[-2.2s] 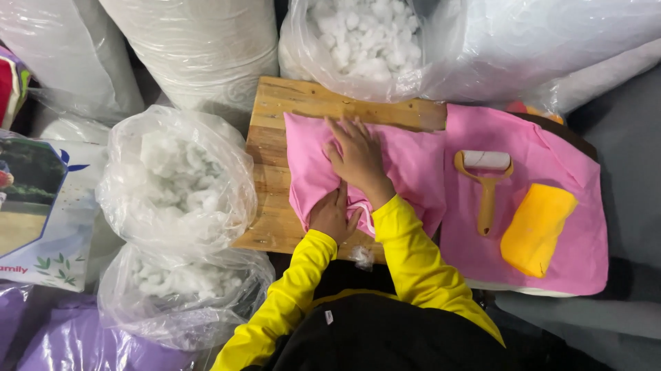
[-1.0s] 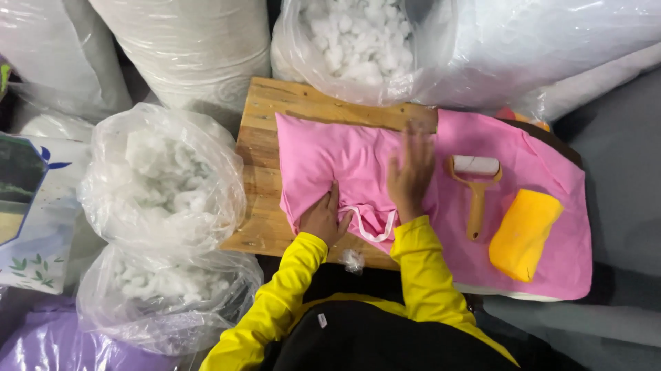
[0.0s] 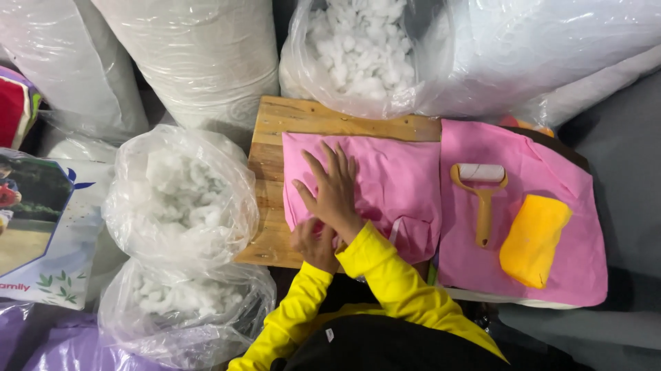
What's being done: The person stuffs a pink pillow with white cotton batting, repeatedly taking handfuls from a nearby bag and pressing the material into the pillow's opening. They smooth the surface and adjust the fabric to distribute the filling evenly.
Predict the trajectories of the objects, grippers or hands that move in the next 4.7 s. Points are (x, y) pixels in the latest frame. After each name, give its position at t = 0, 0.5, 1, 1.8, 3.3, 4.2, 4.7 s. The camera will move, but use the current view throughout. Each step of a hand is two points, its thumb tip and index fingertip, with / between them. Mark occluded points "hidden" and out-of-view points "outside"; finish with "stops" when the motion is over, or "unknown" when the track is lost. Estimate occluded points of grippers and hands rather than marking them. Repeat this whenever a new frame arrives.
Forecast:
pink pillow: (364, 192) (373, 201) (386, 179) (349, 186) (350, 182) (371, 193) (403, 196)
left hand: (340, 229)/(334, 225) (347, 232)/(328, 208) (407, 269)/(374, 198) (347, 237)/(361, 215) (353, 239)/(352, 206) (373, 271)/(371, 232) (313, 249)/(318, 222)
right hand: (295, 182)/(303, 151) (346, 238)/(364, 208) (420, 208)/(417, 201) (371, 166)/(372, 147) (393, 179)/(401, 155) (388, 242)/(421, 206) (342, 245)/(344, 249)

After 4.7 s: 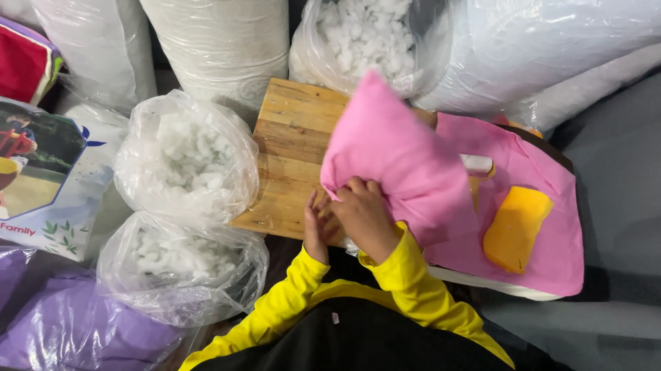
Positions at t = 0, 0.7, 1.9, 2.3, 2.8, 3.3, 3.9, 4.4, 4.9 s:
pink pillow: (395, 165) (358, 176) (353, 159) (352, 162) (352, 157) (350, 153) (350, 154) (356, 177) (351, 168)
left hand: (308, 209)/(314, 190) (347, 223)/(366, 194) (356, 199)/(355, 185) (352, 206)/(356, 184) (360, 199)/(355, 185) (354, 204)/(353, 185) (337, 176)/(342, 176) (337, 226)/(346, 191) (278, 159)/(274, 157)
right hand: (335, 207)/(337, 212) (365, 176)/(372, 153) (372, 148)/(375, 128) (374, 151)/(382, 132) (344, 138)/(343, 118) (326, 137)/(319, 119) (371, 202)/(368, 188) (394, 218)/(392, 219) (434, 183)/(421, 177)

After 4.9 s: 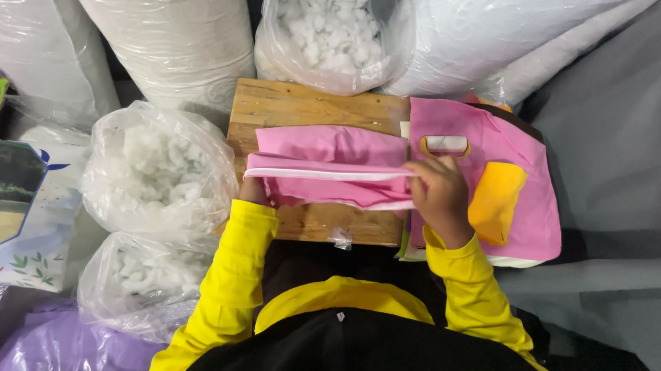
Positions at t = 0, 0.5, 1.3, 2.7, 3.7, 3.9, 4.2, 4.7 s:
pink pillow: (333, 167) (359, 169) (348, 170) (340, 177) (340, 172) (339, 178) (340, 170) (342, 178)
left hand: (257, 165)/(253, 163) (274, 149)/(286, 153) (268, 169)/(273, 146) (244, 149)/(256, 150) (263, 155)/(272, 147) (251, 148)/(259, 139) (234, 159)/(245, 142) (298, 175)/(278, 136)
right hand: (415, 173)/(402, 170) (452, 133)/(442, 134) (432, 144)/(421, 147) (419, 176)/(420, 179) (415, 170)/(410, 160) (422, 149)/(415, 151) (403, 131)/(401, 134) (336, 197)/(328, 195)

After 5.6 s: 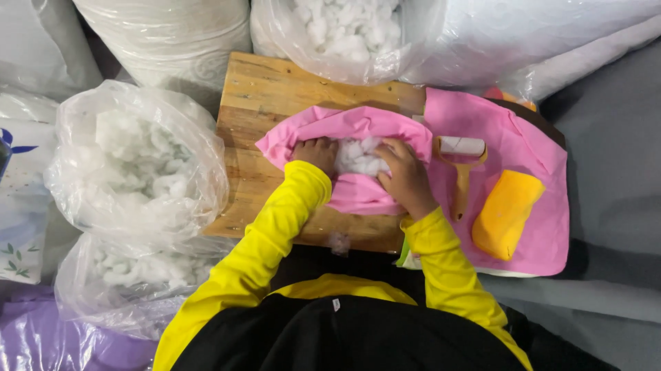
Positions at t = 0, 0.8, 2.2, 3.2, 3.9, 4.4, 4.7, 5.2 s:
pink pillow: (351, 158) (338, 161) (330, 166) (347, 178) (340, 172) (333, 173) stops
left hand: (333, 169)/(334, 146) (326, 153)/(330, 137) (292, 182)/(291, 147) (345, 182)/(349, 167) (336, 199)/(337, 157) (165, 174)/(150, 159) (155, 161)/(96, 122) (157, 201)/(136, 177)
right hand: (381, 174)/(375, 153) (369, 181)/(359, 157) (344, 191)/(329, 170) (385, 213)/(382, 176) (337, 183)/(332, 156) (276, 231)/(275, 224) (140, 173)/(124, 168) (178, 185)/(167, 171)

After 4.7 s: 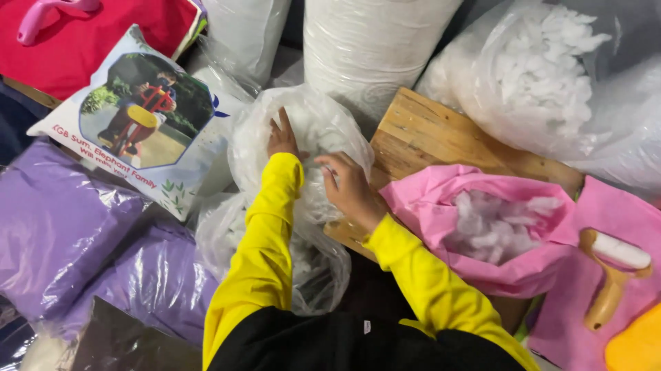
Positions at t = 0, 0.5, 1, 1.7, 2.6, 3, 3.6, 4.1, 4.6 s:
pink pillow: (483, 227) (483, 227) (483, 227) (483, 227) (478, 226) (487, 223) (474, 216) (489, 228) (490, 238)
handful of white cotton batting: hidden (301, 175) (327, 172) (527, 221) (478, 219) hidden hidden hidden hidden
left hand: (305, 156)/(280, 111) (297, 191)/(290, 165) (350, 186)/(330, 147) (535, 221)/(523, 189) (448, 200)/(452, 181) (478, 199)/(483, 204) (452, 220)/(466, 211) (437, 217)/(441, 211) (442, 221)/(464, 206)
right hand: (324, 168)/(315, 159) (309, 182)/(304, 167) (318, 190)/(320, 177) (536, 226)/(548, 205) (514, 242)/(509, 232) (483, 234)/(486, 218) (485, 257)/(489, 230) (515, 237)/(532, 205) (562, 254)/(561, 244)

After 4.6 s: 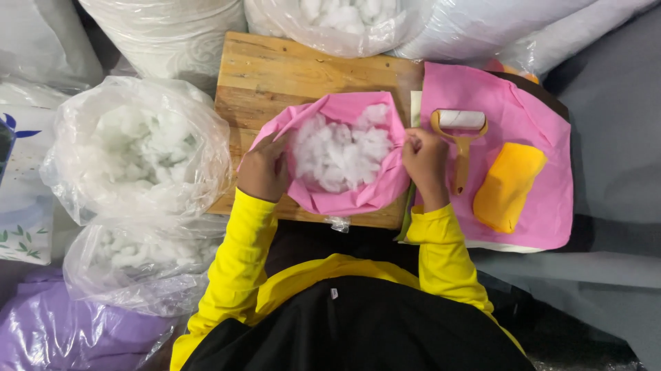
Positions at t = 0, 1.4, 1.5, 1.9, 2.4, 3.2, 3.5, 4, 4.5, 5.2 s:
left hand: (286, 154)/(298, 132) (317, 123)/(316, 116) (322, 134)/(323, 118) (324, 174)/(327, 154) (343, 154)/(350, 137) (340, 189)/(354, 141) (327, 169)/(329, 134) (283, 193)/(282, 174) (141, 140)/(122, 120) (174, 171)/(131, 145)
right hand: (406, 142)/(403, 134) (370, 181)/(356, 159) (370, 183)/(360, 146) (365, 161)/(361, 154) (367, 189)/(370, 190) (364, 176)/(359, 160) (380, 152)/(376, 136) (348, 170)/(348, 158) (158, 181)/(145, 171) (173, 152)/(155, 132)

